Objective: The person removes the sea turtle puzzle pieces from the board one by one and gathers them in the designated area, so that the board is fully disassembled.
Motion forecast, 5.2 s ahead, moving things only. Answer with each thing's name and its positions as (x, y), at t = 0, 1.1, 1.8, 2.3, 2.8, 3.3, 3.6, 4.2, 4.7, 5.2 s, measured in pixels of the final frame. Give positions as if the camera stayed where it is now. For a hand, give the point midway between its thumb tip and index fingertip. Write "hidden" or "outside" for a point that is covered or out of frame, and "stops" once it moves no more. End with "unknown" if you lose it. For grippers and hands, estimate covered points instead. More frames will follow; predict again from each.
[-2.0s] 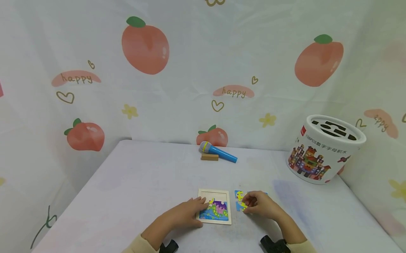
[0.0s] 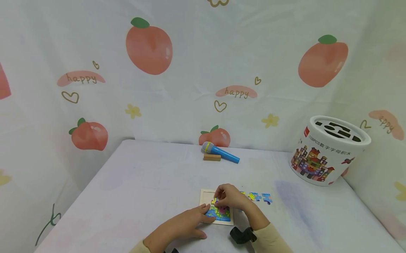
yellow, green and purple puzzle piece: (216, 206) (224, 206) (242, 206) (252, 208) (257, 208) stops
right hand: (212, 203) (224, 200) (241, 201) (252, 203) (256, 204) (257, 208) (260, 213) stops

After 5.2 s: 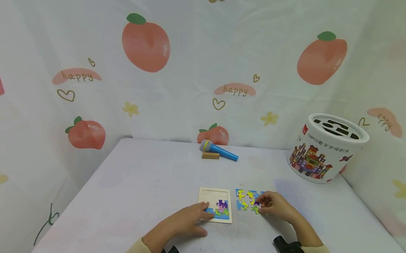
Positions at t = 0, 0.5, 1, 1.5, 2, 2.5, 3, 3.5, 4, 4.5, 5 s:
purple and pink puzzle piece: (223, 205) (223, 205) (223, 205) (223, 205) (222, 205) (222, 205) (222, 205) (223, 204) (241, 201) (262, 202) (269, 204)
left hand: (211, 229) (218, 228) (221, 229) stops
right hand: (256, 210) (252, 207) (232, 203) (219, 205) (219, 207) (220, 203) (222, 204) (224, 202) (242, 199) (264, 201) (272, 205)

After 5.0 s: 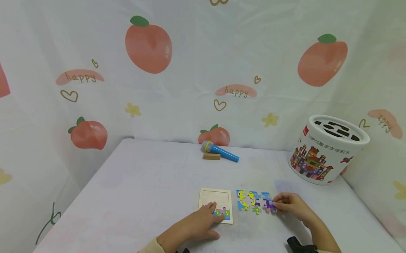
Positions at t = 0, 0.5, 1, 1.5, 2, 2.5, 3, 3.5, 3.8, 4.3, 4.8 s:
right hand: (273, 206) (272, 208) (271, 212) (272, 212) (271, 212) (271, 212) (271, 207) (245, 201) (228, 202) (208, 207) (204, 212)

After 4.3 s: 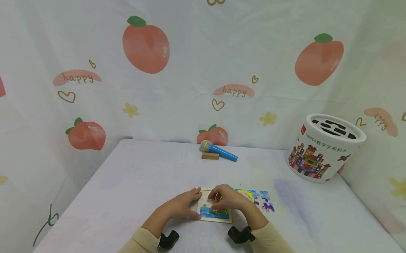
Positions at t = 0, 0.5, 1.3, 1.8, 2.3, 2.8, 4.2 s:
blue corner puzzle piece: (205, 212) (205, 212) (204, 212) (204, 211) (209, 212) (225, 214) (243, 222)
right hand: (207, 207) (203, 211) (204, 211) (203, 209) (208, 207) (224, 210) (242, 221)

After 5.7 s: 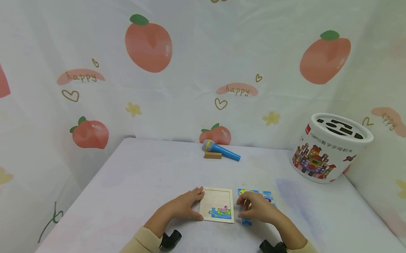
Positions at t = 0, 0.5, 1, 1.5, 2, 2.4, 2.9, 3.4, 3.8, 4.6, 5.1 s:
blue and green edge puzzle piece: (216, 213) (216, 213) (216, 213) (215, 213) (216, 213) (225, 210) (244, 210) (257, 215) (261, 220) stops
right hand: (236, 214) (218, 211) (214, 214) (217, 215) (218, 212) (226, 208) (246, 209) (259, 215) (263, 219) (262, 224) (261, 224)

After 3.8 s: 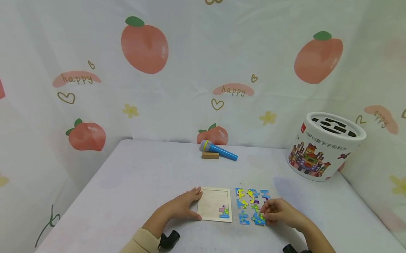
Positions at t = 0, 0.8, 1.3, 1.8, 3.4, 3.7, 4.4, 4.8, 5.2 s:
right hand: (261, 218) (260, 223) (259, 223) (259, 222) (223, 212) (221, 212) (221, 209) (221, 209) (230, 209)

